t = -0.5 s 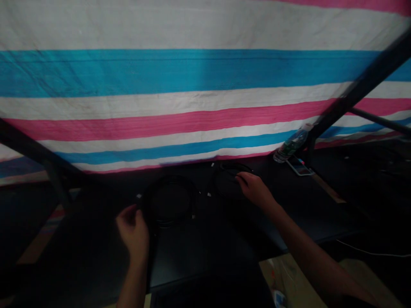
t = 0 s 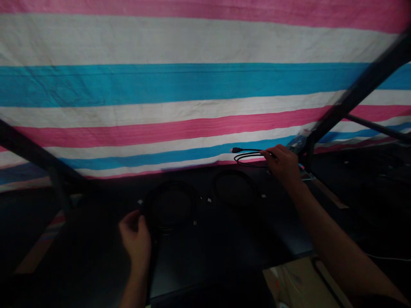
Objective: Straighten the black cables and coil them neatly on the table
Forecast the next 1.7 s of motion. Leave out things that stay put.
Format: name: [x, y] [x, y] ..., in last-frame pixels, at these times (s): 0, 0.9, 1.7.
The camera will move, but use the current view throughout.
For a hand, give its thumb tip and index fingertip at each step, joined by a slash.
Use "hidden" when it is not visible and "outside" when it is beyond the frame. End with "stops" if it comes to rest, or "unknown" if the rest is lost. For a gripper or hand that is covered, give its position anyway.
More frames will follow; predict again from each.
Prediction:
black cable: [257, 157] [233, 189] [222, 188]
left hand: [142, 215]/[135, 213] [215, 183]/[217, 187] [176, 186]/[179, 204]
right hand: [260, 152]/[263, 156] [228, 178]/[241, 187] [239, 194]/[246, 198]

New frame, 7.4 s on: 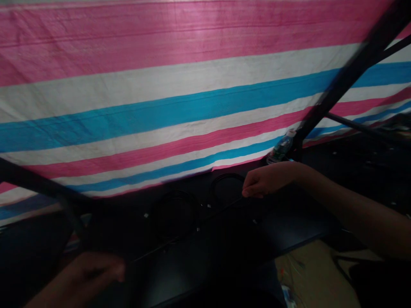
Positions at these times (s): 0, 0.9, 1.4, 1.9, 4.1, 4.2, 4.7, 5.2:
black cable: [193, 227] [196, 214] [190, 207] [195, 138] [200, 218] [186, 235] [195, 191] [197, 195]
right hand: [242, 199]/[262, 198] [251, 180]/[266, 181] [257, 171]/[259, 174] [236, 192]/[237, 194] unknown

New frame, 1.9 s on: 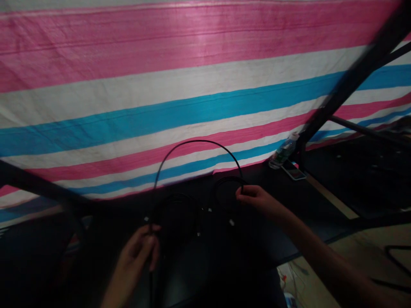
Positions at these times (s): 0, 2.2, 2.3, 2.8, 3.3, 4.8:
black cable: [196, 141] [200, 224] [186, 243] [196, 197] [198, 200] [237, 169]
left hand: [163, 232]/[165, 226] [197, 238]/[200, 228] [195, 240]/[203, 228] [189, 205]/[189, 207] [188, 196]/[186, 189] [186, 242]/[190, 260]

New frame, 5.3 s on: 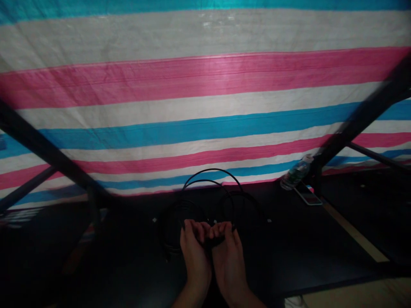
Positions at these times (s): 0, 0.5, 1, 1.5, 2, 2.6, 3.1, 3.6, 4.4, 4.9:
black cable: [212, 204] [204, 213] [200, 248] [196, 251] [201, 242] [200, 237] [206, 212] [201, 222] [192, 223] [182, 226]
left hand: [189, 216]/[198, 231] [176, 204]/[177, 218] [197, 210]/[200, 216] [201, 188]/[205, 190] [204, 221]/[203, 205] [203, 216]/[205, 220] [186, 203]/[189, 200] [165, 207]/[164, 187] [165, 218]/[160, 223] [152, 227]/[156, 225]
right hand: [228, 223]/[221, 232] [214, 243]/[209, 242] [212, 232]/[207, 216] [193, 241]/[188, 229] [206, 217]/[206, 212] [203, 218]/[204, 198] [228, 193]/[231, 197] [235, 200]/[233, 209] [217, 211]/[221, 218] [209, 227]/[210, 226]

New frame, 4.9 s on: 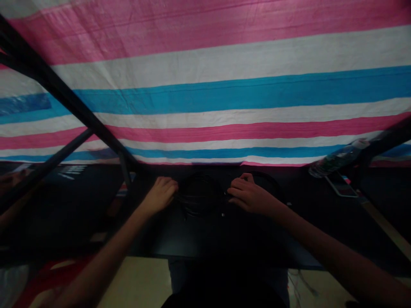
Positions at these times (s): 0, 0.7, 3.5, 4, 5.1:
black cable: [261, 192] [261, 192] [261, 187] [251, 186] [248, 185]
left hand: [174, 191]/[177, 190] [180, 203]/[186, 201] [250, 179]/[246, 172] [241, 167]/[240, 166] [229, 157]/[222, 163]
right hand: [229, 198]/[229, 197] [223, 201]/[222, 199] [254, 180]/[247, 175] [267, 171]/[257, 173] [268, 161]/[262, 173]

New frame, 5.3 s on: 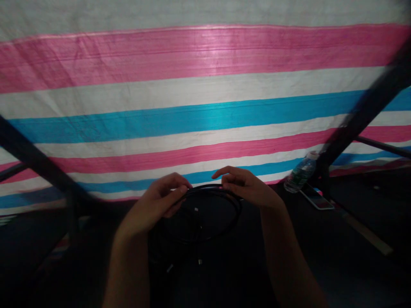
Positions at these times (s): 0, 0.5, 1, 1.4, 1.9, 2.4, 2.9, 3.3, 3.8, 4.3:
black cable: [207, 214] [219, 221] [211, 190] [201, 193] [198, 199] [207, 193] [204, 184] [202, 188] [201, 187] [199, 194]
left hand: [190, 187]/[188, 191] [218, 208]/[222, 207] [192, 193]/[190, 199] [175, 201]/[174, 206] [158, 207]/[160, 206] [199, 197]/[202, 199] [180, 194]/[181, 199] [196, 194]/[196, 198] [168, 198]/[171, 199] [196, 197]/[199, 199]
right hand: [220, 187]/[213, 183] [231, 188]/[224, 188] [252, 187]/[247, 186] [254, 183]/[248, 184] [246, 194]/[246, 198] [224, 195]/[212, 193] [238, 185]/[228, 183] [217, 193]/[203, 189] [243, 182]/[232, 180] [213, 200]/[198, 193]

